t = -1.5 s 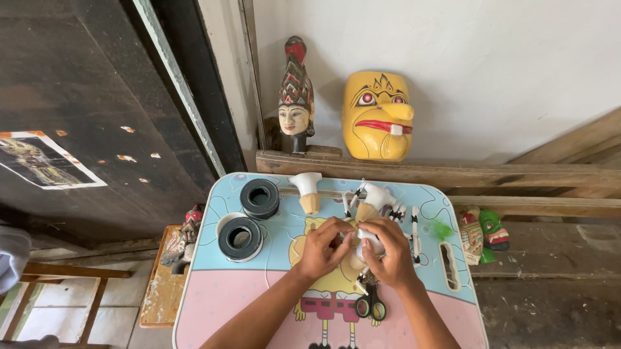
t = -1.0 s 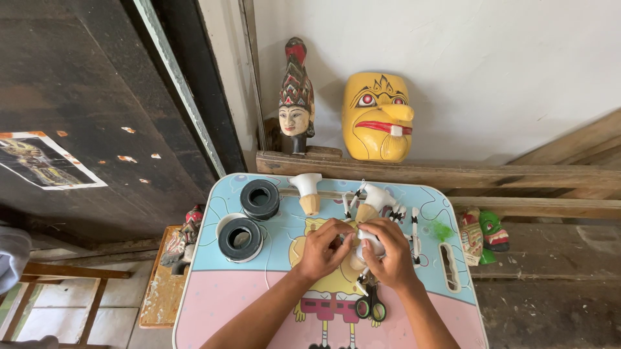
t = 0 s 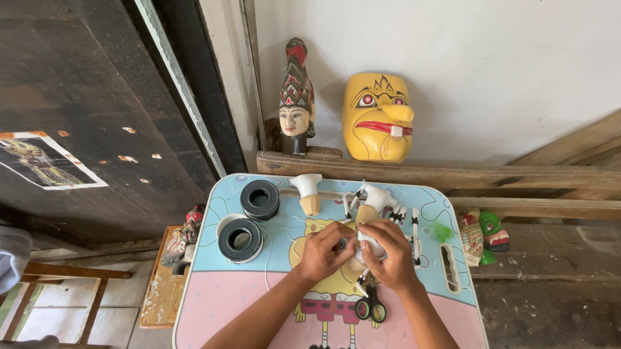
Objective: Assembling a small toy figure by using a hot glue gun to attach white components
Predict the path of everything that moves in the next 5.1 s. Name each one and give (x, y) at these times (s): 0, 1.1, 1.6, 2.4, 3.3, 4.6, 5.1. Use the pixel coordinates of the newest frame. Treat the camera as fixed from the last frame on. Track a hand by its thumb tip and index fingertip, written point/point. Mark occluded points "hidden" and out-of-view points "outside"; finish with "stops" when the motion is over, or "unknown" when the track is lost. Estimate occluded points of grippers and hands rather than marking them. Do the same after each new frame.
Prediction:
white puppet torso with wooden base and jointed arm: (368, 246) (369, 239) (368, 242) (363, 245) (361, 236) stops
left hand: (355, 237)/(352, 234) (349, 230)/(355, 226) (344, 232)/(348, 230) (343, 234)/(348, 234) (338, 223)/(340, 221) (343, 228)/(343, 227) (336, 226)/(342, 221)
right hand: (363, 242)/(359, 229) (364, 232)/(371, 226) (359, 237)/(364, 226) (351, 253)/(364, 233) (353, 244)/(365, 219) (355, 239)/(367, 222) (355, 238)/(369, 219)

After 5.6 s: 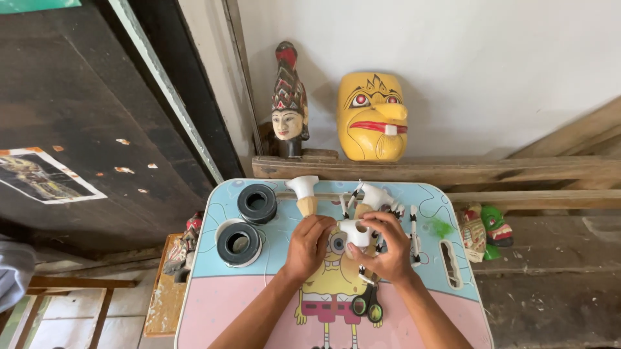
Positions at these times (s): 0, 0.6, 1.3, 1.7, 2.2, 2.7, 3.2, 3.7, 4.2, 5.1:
left hand: (332, 224)/(336, 225) (334, 227)/(337, 226) (336, 229)/(336, 223) (336, 230)/(339, 224) (336, 231)/(339, 226) (336, 235)/(336, 234) (338, 234)/(338, 237) (337, 231)/(339, 231) stops

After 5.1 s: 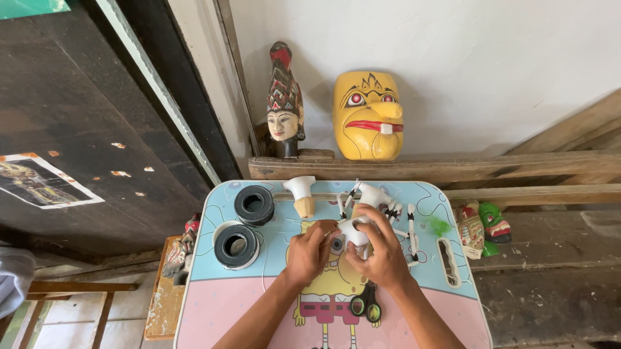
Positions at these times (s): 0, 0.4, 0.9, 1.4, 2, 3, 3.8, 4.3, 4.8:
right hand: (351, 241)/(356, 228) (350, 237)/(354, 224) (348, 241)/(356, 220) (350, 240)/(354, 229) (350, 240)/(355, 227) (350, 238)/(355, 224) (361, 231)/(361, 230) (364, 236)/(362, 221) (365, 228)/(362, 222)

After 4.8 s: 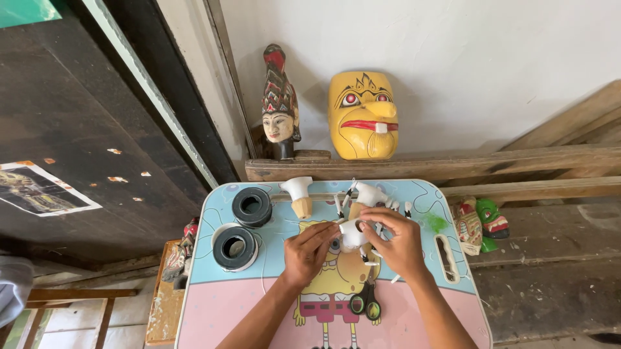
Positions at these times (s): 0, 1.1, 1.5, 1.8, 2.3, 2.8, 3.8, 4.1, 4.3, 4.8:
left hand: (337, 232)/(341, 229) (331, 229)/(333, 226) (329, 228)/(331, 226) (332, 229)/(333, 227) (333, 229)/(334, 226) (333, 234)/(334, 227) (337, 232)/(341, 223) (334, 230)/(337, 222) (332, 230)/(336, 223) (328, 229)/(328, 229)
right hand: (362, 226)/(359, 220) (353, 216)/(351, 219) (352, 218)/(350, 217) (355, 221)/(351, 219) (354, 218)/(351, 219) (355, 227)/(350, 216) (360, 231)/(352, 214) (356, 224)/(348, 223) stops

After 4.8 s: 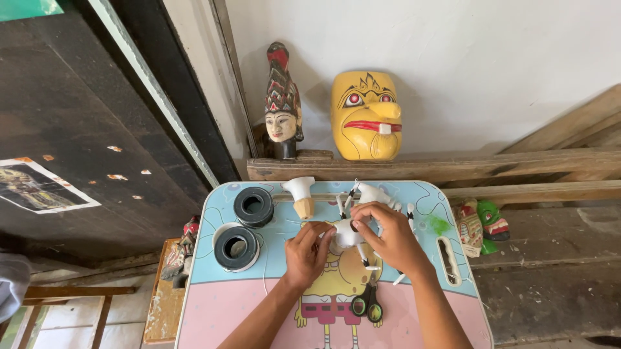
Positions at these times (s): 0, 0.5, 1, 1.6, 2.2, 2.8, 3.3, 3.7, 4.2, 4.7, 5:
right hand: (357, 221)/(353, 222) (356, 220)/(355, 220) (353, 215)/(357, 207) (358, 216)/(360, 213) (355, 216)/(351, 213) (357, 216)/(354, 217) (358, 216)/(354, 215) (357, 217)/(354, 221) (357, 223)/(355, 228) (359, 217)/(356, 218) (359, 219)/(358, 219)

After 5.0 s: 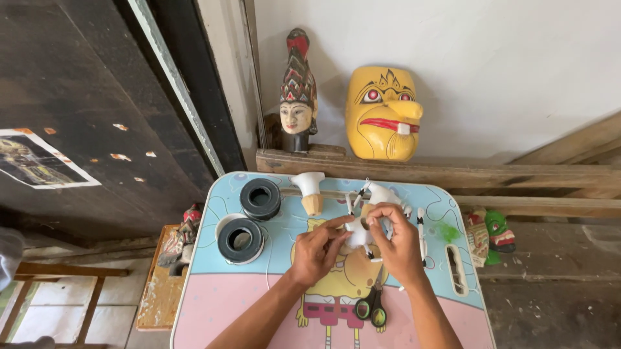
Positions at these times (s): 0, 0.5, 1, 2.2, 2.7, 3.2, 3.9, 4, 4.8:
white puppet torso with wooden base and jointed arm: (358, 234) (356, 232) (355, 232) (354, 226) (357, 254) (358, 266) (355, 257) stops
short piece of white string: hidden hidden hidden (369, 202) (360, 229) (354, 238) (367, 219) (369, 218) hidden
left hand: (347, 235)/(339, 239) (344, 233)/(340, 236) (345, 233)/(337, 238) (338, 219)/(338, 224) (350, 235)/(346, 238) (347, 248)/(345, 247) (341, 239)/(340, 237) stops
right hand: (372, 220)/(370, 220) (370, 221)/(367, 223) (368, 223)/(367, 222) (390, 201)/(385, 192) (370, 231)/(366, 228) (362, 243)/(360, 243) (387, 219)/(384, 220) (394, 219)/(389, 221) (395, 209)/(393, 196)

